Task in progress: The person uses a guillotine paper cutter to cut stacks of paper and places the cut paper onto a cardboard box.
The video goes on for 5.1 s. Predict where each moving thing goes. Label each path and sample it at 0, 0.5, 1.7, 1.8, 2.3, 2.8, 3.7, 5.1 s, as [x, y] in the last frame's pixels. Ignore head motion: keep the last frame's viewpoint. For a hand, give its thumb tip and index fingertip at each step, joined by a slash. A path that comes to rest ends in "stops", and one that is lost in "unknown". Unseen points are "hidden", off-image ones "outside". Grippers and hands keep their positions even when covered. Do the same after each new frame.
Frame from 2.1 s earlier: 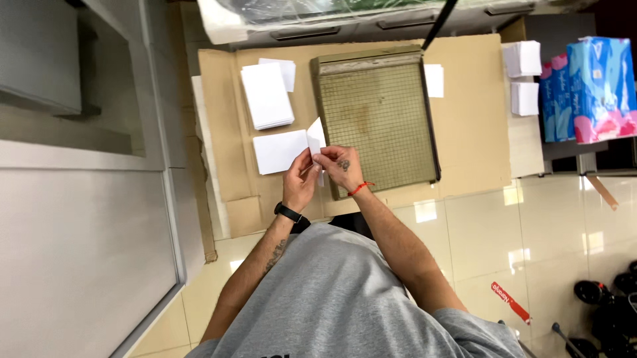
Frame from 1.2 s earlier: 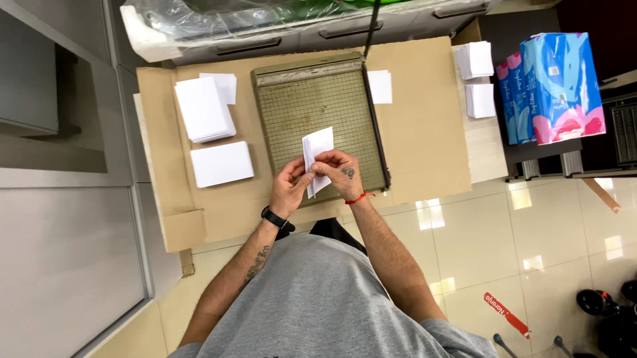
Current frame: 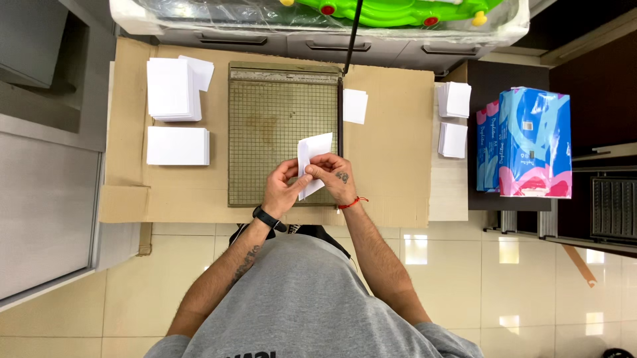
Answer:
thin batch of white paper sheets: [314, 159] [258, 172] [149, 205] [172, 203] [257, 176] [272, 171] [325, 164] [332, 133]
loose white paper sheet: hidden [300, 154] [175, 146] stops
left hand: [312, 177]/[304, 156] [245, 178]/[247, 172] [132, 212]/[136, 207] [156, 207]/[161, 203] [238, 167]/[245, 163] [253, 165]/[260, 162] [325, 188]/[317, 185] [311, 136]/[307, 123]
right hand: [304, 166]/[310, 159] [308, 155]/[314, 152] [184, 187]/[195, 184] [188, 199]/[194, 179] [280, 181]/[281, 175] [286, 174]/[285, 168] [338, 176]/[337, 179] [343, 139]/[345, 140]

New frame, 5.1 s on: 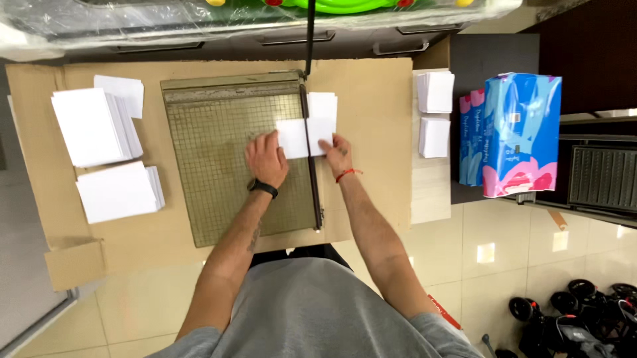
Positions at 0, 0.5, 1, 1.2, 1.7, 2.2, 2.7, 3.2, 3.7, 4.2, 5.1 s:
black paper cutter blade arm: [310, 35] [310, 35] [310, 35] [310, 35] [310, 35] [310, 35] [310, 35] outside [299, 86] [322, 148] [325, 161]
thin batch of white paper sheets: [304, 137] [303, 109] [304, 104] [308, 106] [307, 103] [310, 106] [311, 100] [309, 95] [305, 99] [314, 99] [312, 100]
left hand: [279, 147]/[272, 132] [294, 131]/[297, 113] [294, 131]/[299, 109] unknown
right hand: [317, 141]/[320, 140] [322, 114]/[329, 114] [321, 115]/[329, 115] [323, 114]/[331, 115] [325, 115]/[334, 115] [340, 128]/[348, 128] [356, 40]/[355, 24] outside [301, 102]/[307, 92] [318, 244]/[332, 215] [329, 261]/[337, 221]

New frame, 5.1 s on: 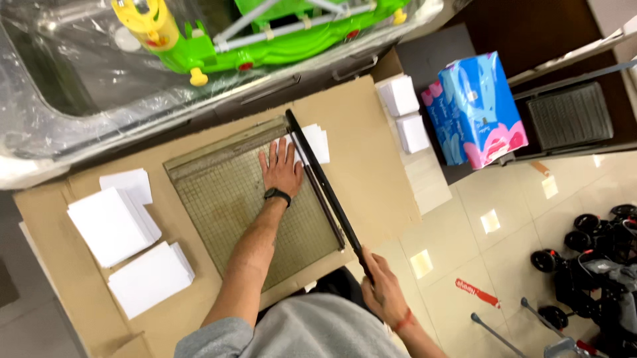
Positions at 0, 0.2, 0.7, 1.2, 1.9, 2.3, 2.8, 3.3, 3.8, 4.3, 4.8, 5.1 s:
black paper cutter blade arm: [328, 194] [343, 184] outside [285, 97] stops
thin batch of white paper sheets: [303, 147] [304, 145] [299, 140] [295, 145] [313, 146] [316, 147] hidden hidden hidden hidden hidden hidden
left hand: [300, 159]/[292, 141] [301, 157]/[292, 138] [298, 148]/[291, 128] [282, 156]/[279, 136] [297, 165]/[286, 148] [299, 166]/[288, 146] [336, 261]/[331, 251] [330, 292]/[319, 280] [241, 317]/[236, 308] [158, 290]/[152, 289] stops
right hand: [365, 281]/[360, 243] [378, 239]/[386, 227] outside [296, 6]/outside [320, 148]/[321, 149] [341, 225]/[343, 221] [340, 254]/[339, 253] [310, 263]/[316, 265] [196, 289]/[200, 284] [170, 277]/[155, 263] [174, 277]/[158, 258] [161, 288]/[149, 266]

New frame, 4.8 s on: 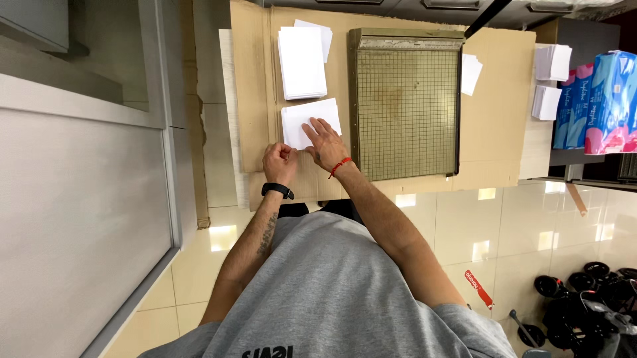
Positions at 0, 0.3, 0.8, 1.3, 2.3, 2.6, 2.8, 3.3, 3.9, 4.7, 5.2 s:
thin batch of white paper sheets: hidden hidden hidden hidden [305, 122] [305, 123] [330, 119] [381, 148] [380, 149] [384, 149] [407, 145]
left hand: [294, 150]/[290, 153] [294, 152]/[293, 151] [293, 152]/[290, 151] [290, 152]/[284, 147] [285, 156]/[276, 132] [285, 154]/[279, 140] [290, 148]/[286, 132] [367, 140]/[372, 136] [370, 150]/[373, 145] [362, 144]/[364, 128] [375, 138]/[382, 137]
right hand: [307, 148]/[302, 125] [299, 151]/[296, 128] [306, 137]/[305, 137] [301, 153]/[305, 149] [297, 149]/[299, 127] [306, 144]/[305, 136] [336, 128]/[332, 127] [392, 153]/[395, 148] [383, 153]/[385, 144] [405, 160]/[396, 152] [405, 159]/[407, 156]

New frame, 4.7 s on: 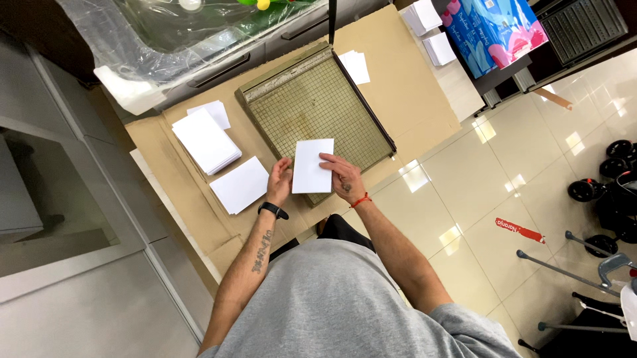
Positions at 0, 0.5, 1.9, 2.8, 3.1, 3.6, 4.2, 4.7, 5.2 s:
black paper cutter blade arm: [332, 22] [332, 22] [332, 22] [332, 22] [332, 22] [332, 22] [332, 22] [332, 22] outside
thin batch of white paper sheets: [313, 166] [326, 152] [367, 134] [346, 85] [345, 83] [346, 84] [346, 85] [346, 79] [344, 68]
left hand: [295, 171]/[290, 157] [295, 163]/[304, 158] [368, 135]/[364, 146] [342, 96]/[336, 85] [342, 95]/[335, 84] [343, 96]/[335, 83] [344, 95]/[336, 83] [346, 85]/[338, 77] [346, 73]/[336, 61]
right hand: [332, 165]/[318, 164] [331, 165]/[331, 161] [383, 132]/[382, 134] [360, 81]/[361, 83] [353, 88]/[358, 92] [353, 91]/[358, 95] [354, 91]/[359, 96] [382, 53]/[380, 53] outside

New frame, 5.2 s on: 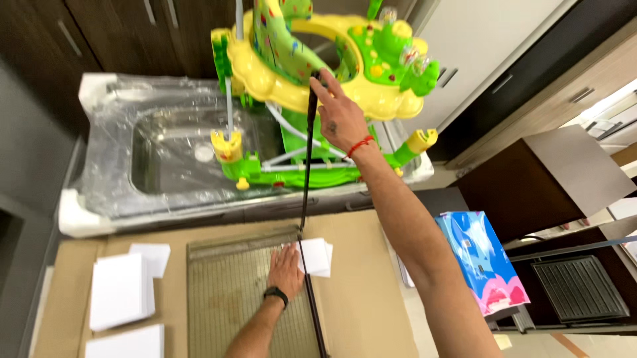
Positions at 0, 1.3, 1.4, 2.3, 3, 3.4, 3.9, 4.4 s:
black paper cutter blade arm: [310, 149] [321, 301] [316, 304] [333, 185] [296, 191] stops
thin batch of white paper sheets: [306, 257] [309, 263] [307, 262] [311, 256] [308, 257] [311, 265] [322, 270] hidden
left hand: [300, 265]/[297, 249] [304, 275]/[301, 256] [303, 275]/[300, 256] [307, 266]/[302, 245] [292, 268]/[291, 248] [300, 280]/[298, 259] [306, 284]/[301, 261] [326, 288]/[325, 258]
right hand: [322, 108]/[310, 79] outside outside [349, 169]/[354, 152] [330, 150]/[339, 120] [310, 273]/[315, 272] [334, 277]/[342, 281] outside

